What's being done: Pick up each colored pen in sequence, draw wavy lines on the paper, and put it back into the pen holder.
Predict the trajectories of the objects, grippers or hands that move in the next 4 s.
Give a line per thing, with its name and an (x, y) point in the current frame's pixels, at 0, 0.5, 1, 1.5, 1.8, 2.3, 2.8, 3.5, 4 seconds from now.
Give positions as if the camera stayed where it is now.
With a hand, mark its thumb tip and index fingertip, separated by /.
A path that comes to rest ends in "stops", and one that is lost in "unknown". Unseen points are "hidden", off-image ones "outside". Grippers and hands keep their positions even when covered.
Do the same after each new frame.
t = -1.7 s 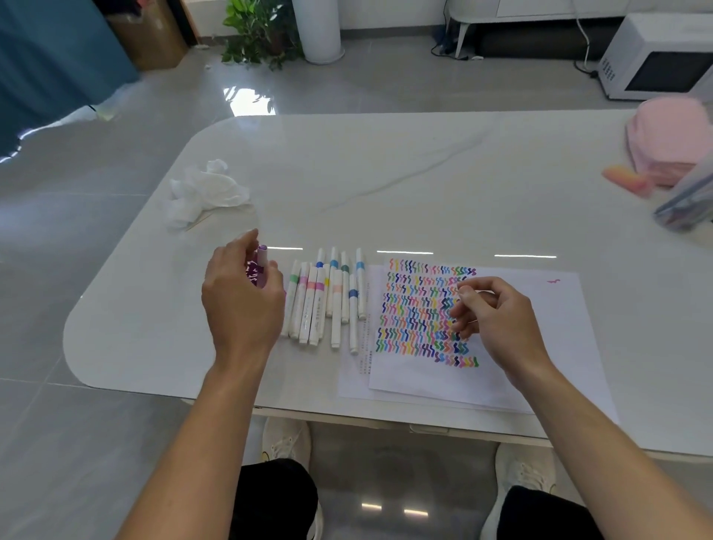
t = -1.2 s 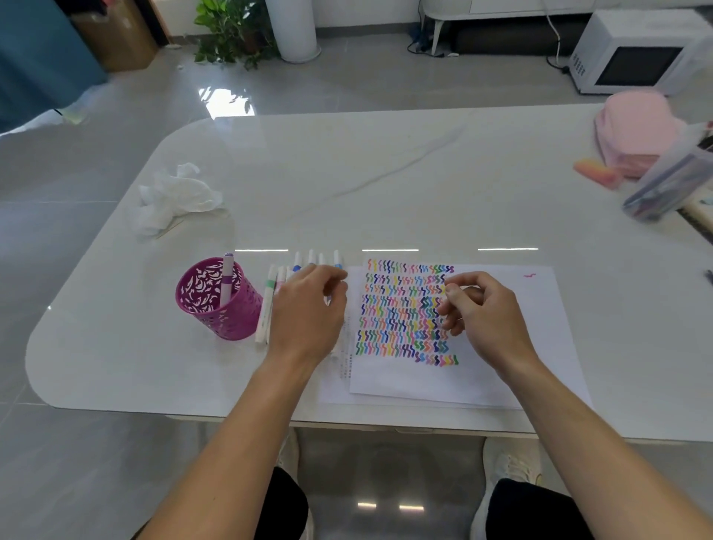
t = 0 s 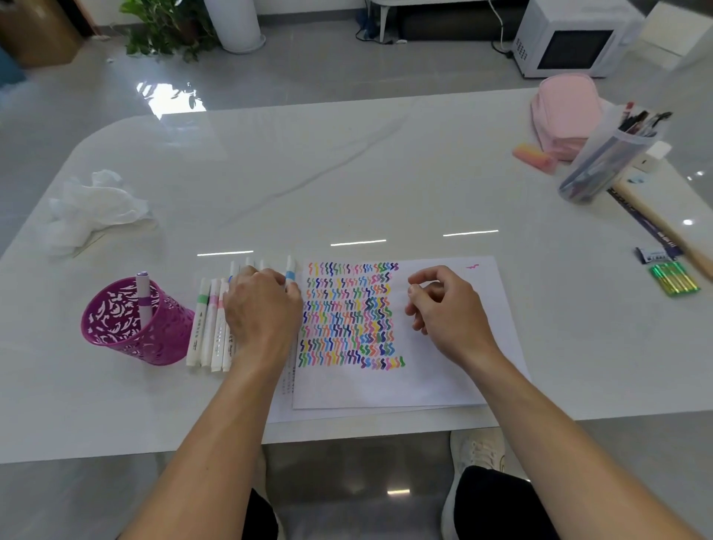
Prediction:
white marker with light blue band: (291, 278) (311, 264) (374, 302) (415, 310) (433, 308) (445, 309) (453, 313) (446, 306) (442, 283)
white cap of light blue marker: (291, 263) (318, 241) (368, 266) (377, 304) hidden hidden hidden hidden hidden
left hand: (287, 276)/(280, 276) (313, 264)/(311, 265) (370, 291)/(375, 289) (384, 299)/(388, 299) (398, 294)/(399, 316) (413, 287)/(405, 317) (410, 283)/(408, 315) (395, 302)/(390, 309) (403, 306)/(396, 310)
right hand: (416, 285)/(412, 283) (408, 284)/(403, 282) (369, 302)/(374, 288) (396, 310)/(395, 305) (398, 307)/(403, 299) (412, 306)/(416, 306) (410, 304)/(404, 298) (448, 291)/(426, 286) (431, 277)/(429, 269)

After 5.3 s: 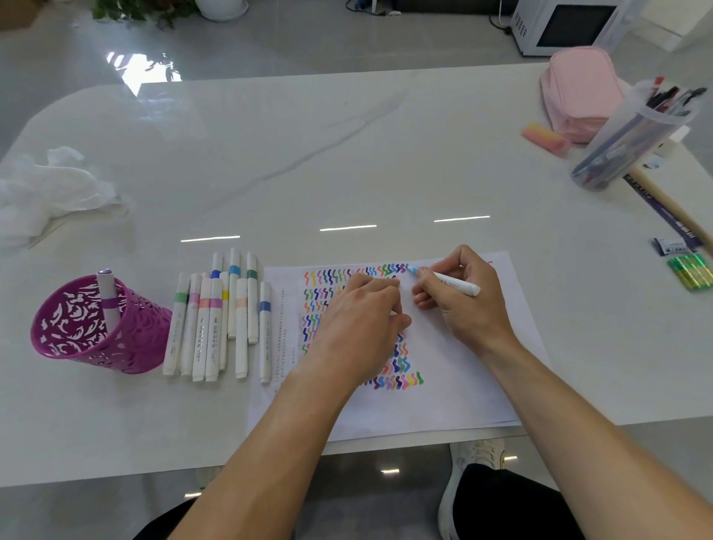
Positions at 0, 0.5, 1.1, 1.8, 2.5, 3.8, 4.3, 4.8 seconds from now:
white marker with light blue band: (447, 281) (451, 282) (461, 274) (451, 276) (441, 252) (242, 250) (25, 298) (111, 293)
white cap of light blue marker: hidden hidden (376, 275) (377, 279) (388, 273) (209, 229) outside (107, 288)
left hand: (409, 309)/(404, 309) (407, 311)/(402, 313) (385, 272)/(386, 266) (384, 277)/(391, 270) (378, 273)/(393, 270) (219, 234)/(218, 211) outside (107, 292)/(100, 272)
right hand: (419, 269)/(434, 276) (424, 270)/(437, 278) (427, 266)/(440, 263) (416, 265)/(430, 274) (418, 242)/(417, 259) (406, 268)/(404, 307) (400, 279)/(398, 313) (401, 278)/(399, 311)

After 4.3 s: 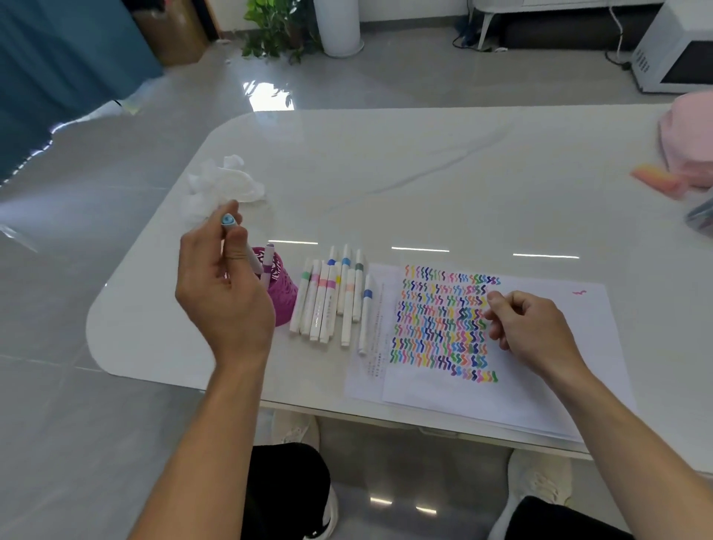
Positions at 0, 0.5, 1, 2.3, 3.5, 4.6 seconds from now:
white marker with light blue band: (247, 251) (273, 261) hidden (268, 273) stops
white marker with blue band: (365, 315) (365, 315) (365, 315) (376, 293) (482, 313) (501, 319)
white cap of light blue marker: (228, 222) (272, 257) hidden (274, 258) stops
white cap of blue marker: (369, 282) (369, 282) (369, 282) (377, 281) (457, 289) hidden
left hand: (227, 224)/(229, 208) (275, 259)/(271, 245) (294, 245)/(283, 228) (377, 286)/(361, 299) (478, 307)/(470, 297) (474, 295)/(468, 327)
right hand: (491, 290)/(485, 319) (492, 289)/(485, 318) (493, 288)/(486, 317) (512, 289)/(506, 314) (486, 282)/(463, 294) (469, 312)/(487, 325)

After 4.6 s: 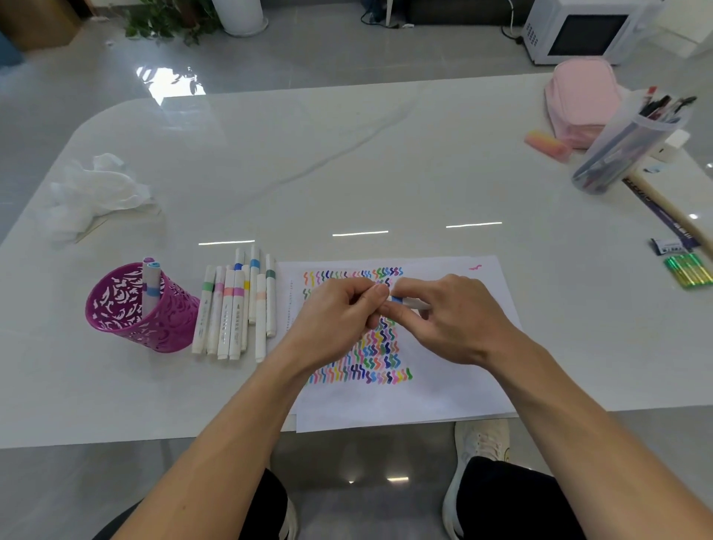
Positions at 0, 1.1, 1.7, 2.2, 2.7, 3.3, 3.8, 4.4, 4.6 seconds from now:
white marker with blue band: (413, 303) (433, 275) (448, 277) (448, 278) (445, 278) (449, 280) (453, 279) (468, 262) (464, 268)
left hand: (383, 283)/(383, 316) (387, 294)/(386, 297) (396, 306)/(390, 309) (395, 307)/(390, 308) (396, 307)/(391, 307) (394, 304)/(391, 302) (394, 303)/(392, 304) (385, 293)/(384, 291) (375, 298)/(374, 299)
right hand: (382, 301)/(402, 310) (440, 275)/(420, 260) (422, 272)/(436, 274) (427, 274)/(438, 275) (424, 275)/(436, 276) (425, 275)/(443, 280) (427, 273)/(444, 278) (469, 233)/(449, 255) (463, 237)/(442, 258)

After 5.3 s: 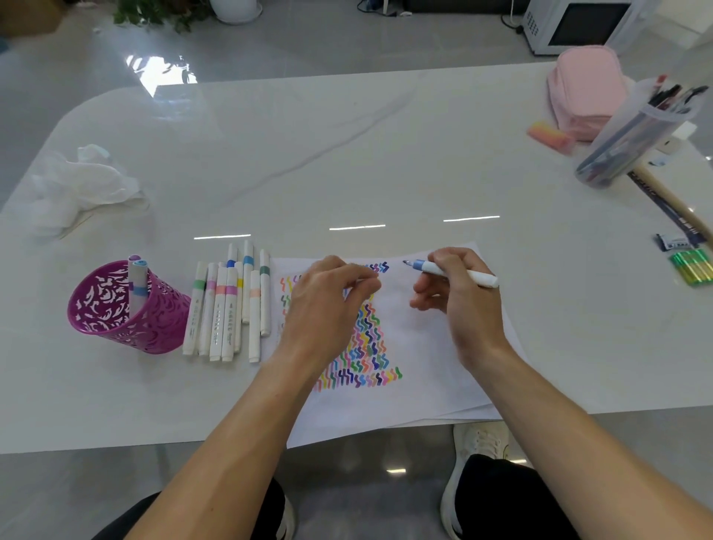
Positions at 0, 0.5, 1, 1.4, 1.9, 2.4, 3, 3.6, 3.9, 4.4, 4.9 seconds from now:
white marker with blue band: (453, 273) (438, 276) (422, 273) (412, 272) (277, 232) (65, 276) (142, 282) stops
white marker with dark green band: (265, 293) (265, 293) (265, 293) (265, 293) (265, 293) (265, 293) (265, 293) (265, 293) (265, 293) (278, 274) (318, 287)
white cap of blue marker: hidden (378, 276) (373, 287) (363, 284) (239, 236) (6, 242) (137, 277) (134, 263) stops
white cap of dark green marker: (264, 257) (264, 257) (264, 257) (264, 257) (264, 257) (264, 257) (264, 257) (264, 257) (264, 257) (281, 254) (338, 269)
left hand: (375, 277)/(376, 273) (372, 274)/(383, 265) (366, 282)/(380, 282) (363, 277)/(370, 279) (247, 232)/(250, 222) (0, 240)/(15, 219) (152, 276)/(141, 260) (244, 265)/(246, 251) (276, 285)/(272, 266) (278, 279)/(268, 283) (319, 272)/(316, 266)
right hand: (438, 254)/(428, 263) (409, 270)/(415, 276) (400, 262)/(404, 278) (394, 261)/(390, 274) (392, 290)/(399, 295) (391, 286)/(397, 294) (392, 286)/(397, 292) (402, 280)/(408, 288) (409, 279)/(416, 288) stops

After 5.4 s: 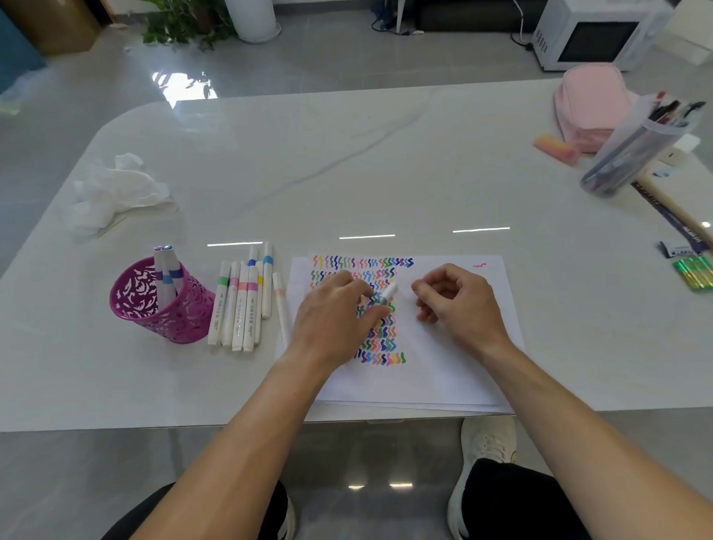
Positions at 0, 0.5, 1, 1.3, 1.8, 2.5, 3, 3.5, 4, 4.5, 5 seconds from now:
white marker with dark green band: (374, 305) (395, 297) (428, 292) (428, 294) (421, 299) (440, 260) (429, 272) (427, 274) (429, 275) (430, 276) (441, 258)
paper with colorful wavy lines: (407, 325) (407, 325) (407, 325) (407, 325) (407, 325) (406, 330) (403, 342) stops
white cap of dark green marker: (389, 292) (397, 261) (393, 288) hidden hidden hidden (382, 308) (382, 307) (381, 305) (380, 305) (384, 287)
left hand: (388, 302)/(370, 290) (393, 279)/(393, 281) (390, 278)/(388, 280) (392, 288)/(397, 294) (399, 286)/(396, 311) (391, 302)/(386, 301) (393, 307)/(387, 308) (395, 307)/(388, 305) (391, 304)/(388, 305) (391, 304)/(388, 304) (391, 288)/(389, 280)
right hand: (418, 286)/(423, 292) (406, 274)/(403, 285) (405, 291)/(411, 293) (398, 304)/(403, 288) (396, 305)/(396, 302) (437, 274)/(429, 257) (418, 273)/(431, 274) (419, 274)/(433, 278) (418, 277)/(434, 282) (418, 278)/(433, 284) (426, 264)/(427, 258)

